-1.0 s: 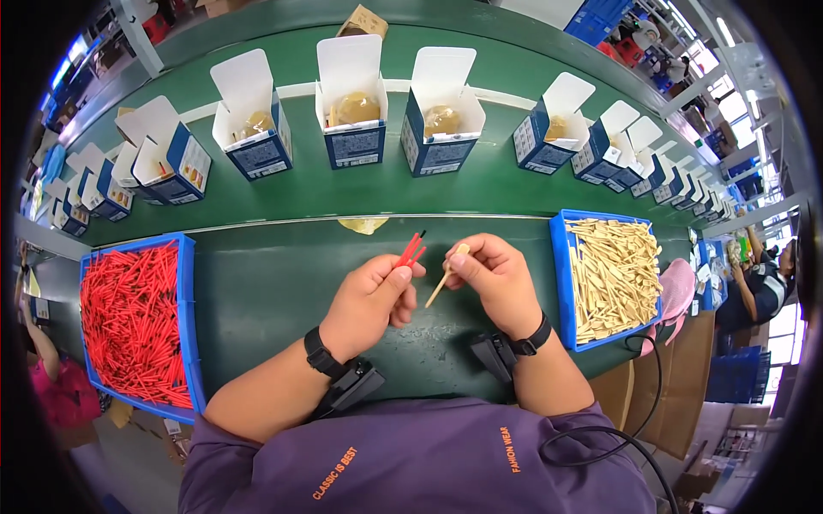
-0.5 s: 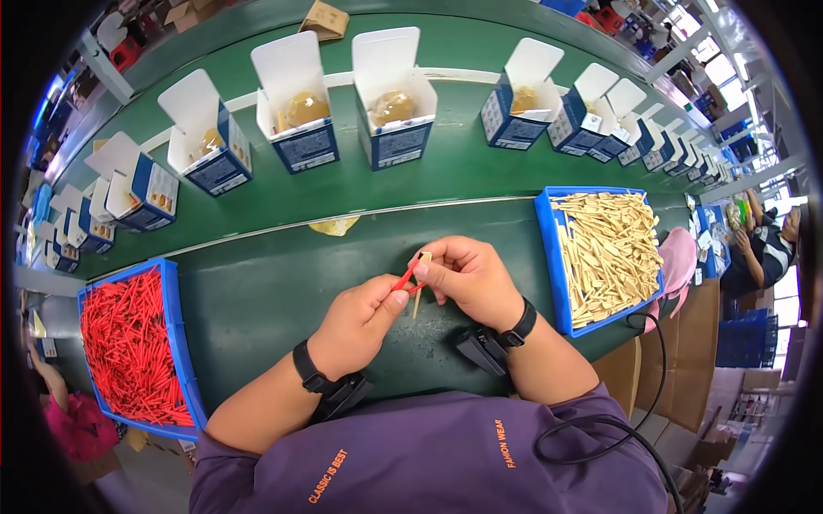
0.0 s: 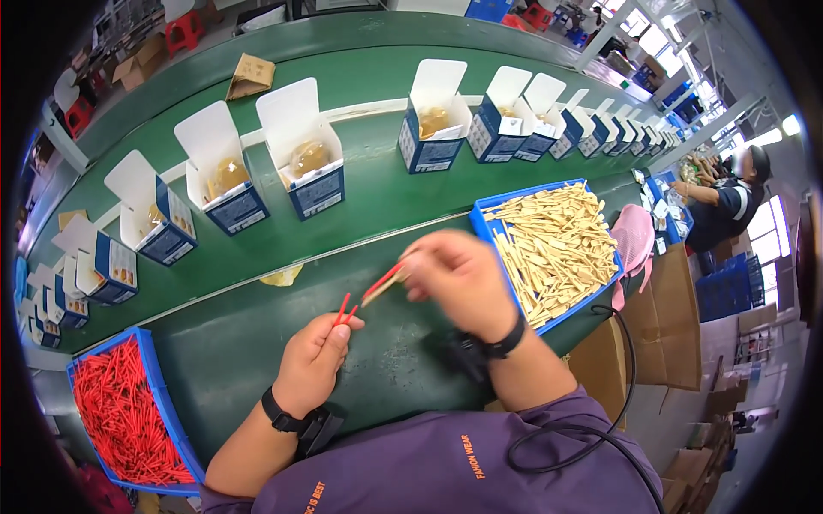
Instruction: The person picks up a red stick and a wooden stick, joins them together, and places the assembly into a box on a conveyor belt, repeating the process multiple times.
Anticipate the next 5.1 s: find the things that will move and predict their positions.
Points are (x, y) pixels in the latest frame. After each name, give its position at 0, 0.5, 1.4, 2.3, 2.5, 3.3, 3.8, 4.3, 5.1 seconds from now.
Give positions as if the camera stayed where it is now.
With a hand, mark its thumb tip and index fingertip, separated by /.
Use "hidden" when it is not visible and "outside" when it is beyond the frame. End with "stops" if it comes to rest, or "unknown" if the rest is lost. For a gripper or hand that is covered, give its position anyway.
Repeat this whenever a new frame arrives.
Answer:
red stick with black tip: (383, 279) (511, 95) hidden hidden hidden hidden hidden hidden hidden
red stick with black tip: (350, 316) (368, 302) (367, 307) (365, 298) (374, 309) (348, 310) (381, 308) (515, 108) hidden
red stick with black tip: (342, 310) (359, 295) (357, 301) (353, 291) (362, 296) (342, 309) (374, 312) (372, 295) (383, 287)
flat wooden stick: hidden hidden hidden hidden (499, 281) (380, 336) (391, 315) hidden hidden
left hand: (346, 327)/(360, 328) (362, 309)/(377, 314) (363, 318)/(376, 318) (349, 310)/(361, 298) (354, 324)/(367, 315) (349, 315)/(355, 305) (375, 318)/(386, 317) (376, 303)/(389, 301) (381, 299)/(392, 289)
right hand: (410, 257)/(407, 256) (529, 86)/(530, 86) (496, 125)/(494, 126) (554, 243)/(559, 244) (507, 256)/(504, 254) (377, 311)/(376, 308) (399, 300)/(394, 298) (525, 99)/(524, 103) (538, 154)/(543, 153)

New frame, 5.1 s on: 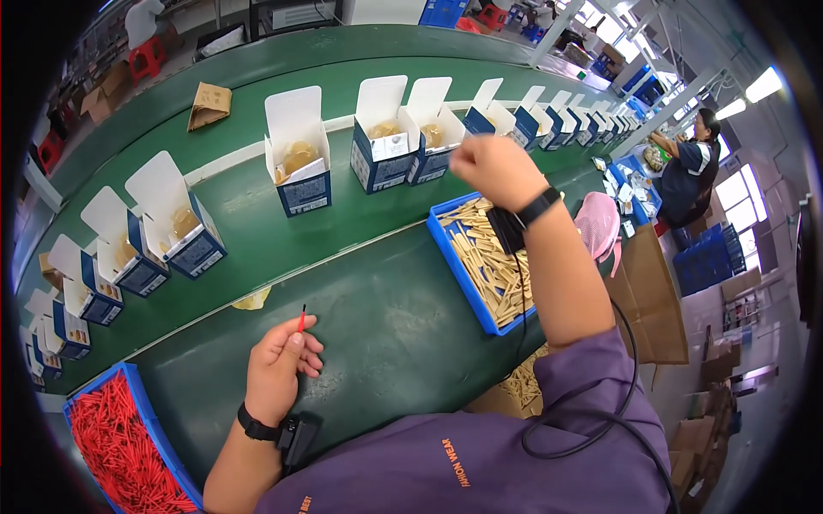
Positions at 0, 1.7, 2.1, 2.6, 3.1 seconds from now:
red stick with black tip: (301, 321) (291, 338) (395, 217) (483, 126) hidden
flat wooden stick: hidden (316, 337) (348, 326) (481, 118) hidden
wooden paddle stick: hidden (349, 368) (358, 354) (371, 322) (371, 322)
left hand: (298, 333)/(311, 322) (288, 350)/(299, 342) (326, 343)/(337, 338) (319, 320)/(329, 311) (314, 312)/(325, 304)
right hand: (456, 163)/(465, 161) (315, 341)/(303, 335) (338, 332)/(336, 330) (495, 115)/(497, 118) (476, 127)/(474, 126)

